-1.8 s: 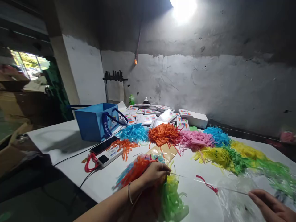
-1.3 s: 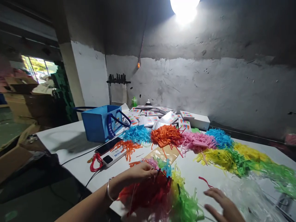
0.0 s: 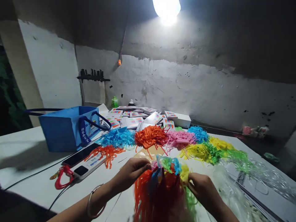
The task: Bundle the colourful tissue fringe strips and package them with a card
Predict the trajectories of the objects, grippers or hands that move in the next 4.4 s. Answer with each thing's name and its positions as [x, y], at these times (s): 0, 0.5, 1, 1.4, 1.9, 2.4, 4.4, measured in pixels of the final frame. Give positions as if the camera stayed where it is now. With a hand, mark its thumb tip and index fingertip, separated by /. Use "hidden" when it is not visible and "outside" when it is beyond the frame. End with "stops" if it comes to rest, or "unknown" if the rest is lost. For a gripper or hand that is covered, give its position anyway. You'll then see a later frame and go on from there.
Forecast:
multicoloured tissue fringe bundle: [163, 188] [164, 194] [175, 152] [168, 185] [172, 168] [166, 180] [161, 215]
left hand: [152, 166]/[150, 174] [153, 163]/[153, 170] [163, 155]/[158, 161] [165, 151]/[161, 157] [166, 168]/[165, 176] [169, 207]/[171, 209] [178, 189]/[173, 198]
right hand: [188, 177]/[189, 183] [192, 175]/[194, 183] [188, 167]/[191, 177] [191, 164]/[193, 173] [186, 172]/[182, 184] [175, 200]/[173, 212] outside

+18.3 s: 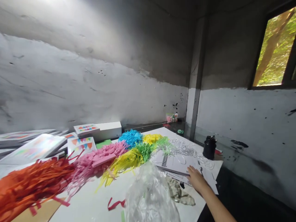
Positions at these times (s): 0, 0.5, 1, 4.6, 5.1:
packaging card with hang slot: [185, 166] [187, 157] hidden hidden hidden
right hand: [187, 176]/[186, 169] [198, 166]/[198, 164] outside unknown

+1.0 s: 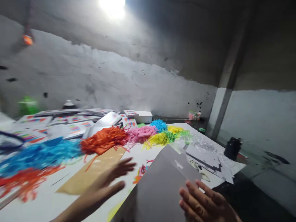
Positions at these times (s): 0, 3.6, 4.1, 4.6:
packaging card with hang slot: [160, 194] hidden outside outside

